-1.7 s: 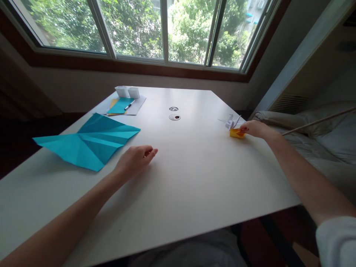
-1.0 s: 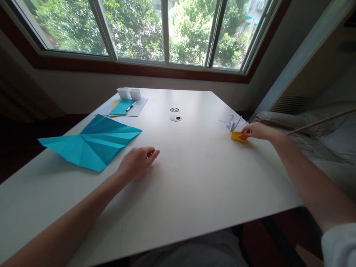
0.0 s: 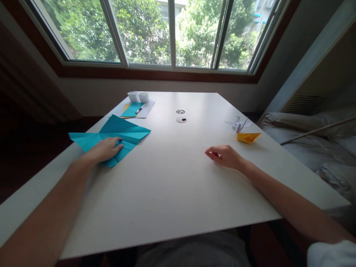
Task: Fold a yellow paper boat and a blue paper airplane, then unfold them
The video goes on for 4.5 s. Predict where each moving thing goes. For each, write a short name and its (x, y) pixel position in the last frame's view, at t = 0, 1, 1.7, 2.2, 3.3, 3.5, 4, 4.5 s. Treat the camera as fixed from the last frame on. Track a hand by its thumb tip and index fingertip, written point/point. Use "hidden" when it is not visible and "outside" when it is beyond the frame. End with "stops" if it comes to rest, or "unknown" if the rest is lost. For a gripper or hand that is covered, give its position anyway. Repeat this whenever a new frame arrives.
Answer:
creased blue paper sheet: (134, 151) (184, 172) (182, 160) (180, 158) (186, 165) (187, 162) (184, 158) (190, 156)
right hand: (209, 154)/(207, 156) (197, 178)/(191, 153) (204, 162)/(200, 143) (204, 168)/(194, 159) (197, 166)/(197, 148) (202, 160)/(205, 144) (207, 152)/(208, 142) (208, 151)/(208, 144)

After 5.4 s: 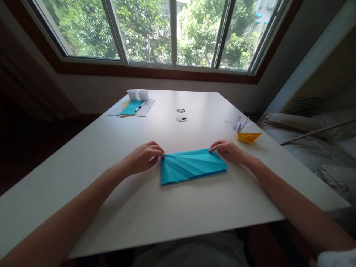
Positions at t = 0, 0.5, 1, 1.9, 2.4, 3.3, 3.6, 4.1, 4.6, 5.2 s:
creased blue paper sheet: (192, 165) (190, 166) (190, 165) (186, 153) (187, 159) (189, 158) (189, 158) (189, 157) stops
left hand: (161, 157)/(167, 160) (171, 166)/(178, 158) (181, 176)/(185, 160) (168, 161)/(173, 153) (167, 147)/(167, 149) (167, 149)/(168, 143) (167, 149)/(168, 142) (167, 149)/(168, 143) (167, 147)/(167, 141) (165, 146)/(165, 140)
right hand: (216, 149)/(210, 152) (210, 161)/(205, 153) (207, 180)/(198, 154) (209, 155)/(203, 153) (211, 147)/(208, 142) (211, 147)/(208, 141) (212, 147)/(208, 141) (212, 144)/(209, 139) (215, 142)/(210, 139) (215, 142)/(211, 138)

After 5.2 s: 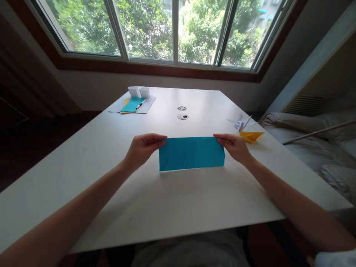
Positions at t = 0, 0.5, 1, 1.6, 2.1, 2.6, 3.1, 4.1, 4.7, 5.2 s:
creased blue paper sheet: (192, 154) (190, 164) (190, 165) (190, 166) (187, 167) (189, 167) (188, 167) (190, 166) (189, 166) (198, 151)
left hand: (167, 144)/(167, 138) (165, 151)/(169, 150) (173, 156)/(175, 157) (183, 165)/(189, 164) (183, 169)/(189, 163) (187, 182)/(189, 164) (186, 182)/(188, 164) (185, 182)/(190, 161) (156, 181)/(166, 146) (176, 162)/(181, 155)
right hand: (218, 140)/(213, 136) (212, 149)/(205, 147) (211, 152)/(203, 152) (209, 152)/(203, 152) (196, 202)/(188, 167) (205, 228)/(192, 184) (225, 206)/(213, 186) (200, 182)/(200, 169) (212, 181)/(208, 166) (198, 172)/(202, 161)

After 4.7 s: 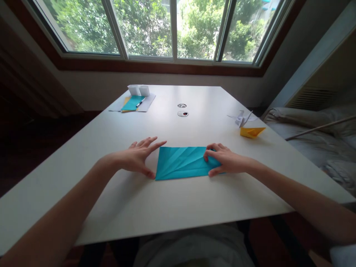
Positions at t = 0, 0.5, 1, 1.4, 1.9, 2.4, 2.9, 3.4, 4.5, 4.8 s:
creased blue paper sheet: (188, 162) (197, 147) (185, 161) (185, 155) (186, 152) (183, 144) (183, 148) (181, 149) (187, 154) (188, 159)
left hand: (155, 177)/(165, 143) (175, 158)/(180, 151) (175, 150)/(172, 144) (176, 147)/(170, 134) (175, 147)/(177, 144) (173, 146)/(175, 138) (173, 152)/(173, 139) (172, 149)/(172, 136) (178, 147)/(176, 139) (180, 151)/(180, 142)
right hand: (210, 176)/(207, 162) (196, 168)/(201, 157) (191, 184)/(184, 175) (192, 159)/(191, 149) (199, 151)/(192, 145) (201, 151)/(198, 132) (198, 161)/(191, 158) (200, 159)/(192, 156) (198, 148)/(197, 134) (200, 144)/(195, 139)

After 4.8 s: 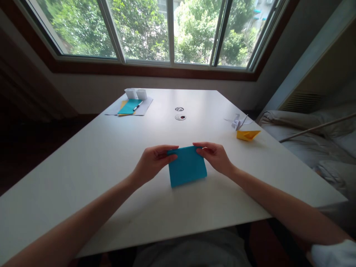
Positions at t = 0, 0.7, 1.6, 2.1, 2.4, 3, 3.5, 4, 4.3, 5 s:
creased blue paper sheet: (186, 165) (188, 167) (188, 173) (187, 173) (187, 174) (187, 174) (187, 175) (186, 175) (187, 174) (190, 175)
left hand: (178, 158)/(179, 149) (174, 156)/(175, 153) (173, 159)/(176, 162) (173, 162)/(179, 163) (178, 166)/(180, 163) (178, 173)/(180, 163) (185, 184)/(180, 164) (186, 191)/(181, 164) (185, 192)/(181, 164) (173, 194)/(183, 161)
right hand: (198, 151)/(193, 144) (197, 152)/(194, 147) (194, 158)/(192, 159) (194, 159)/(192, 160) (193, 160)/(189, 160) (190, 168)/(190, 166) (189, 183)/(191, 166) (188, 194)/(191, 168) (191, 193)/(190, 165) (207, 192)/(192, 162)

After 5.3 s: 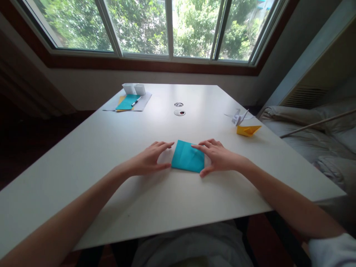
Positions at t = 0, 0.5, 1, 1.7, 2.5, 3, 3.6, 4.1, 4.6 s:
creased blue paper sheet: (189, 156) (187, 148) (182, 151) (180, 149) (182, 154) (181, 153) (182, 161) (184, 175) (187, 176)
left hand: (171, 166)/(177, 144) (173, 153)/(173, 151) (170, 157)/(175, 157) (184, 166)/(180, 141) (180, 154)/(178, 140) (153, 159)/(163, 146) (175, 176)/(184, 160) (179, 191)/(187, 159) (179, 191)/(187, 158)
right hand: (201, 178)/(192, 147) (196, 167)/(201, 128) (198, 153)/(193, 141) (194, 147)/(196, 128) (191, 152)/(190, 137) (202, 153)/(201, 134) (201, 154)/(194, 143) (195, 147)/(197, 138) (197, 147)/(195, 139)

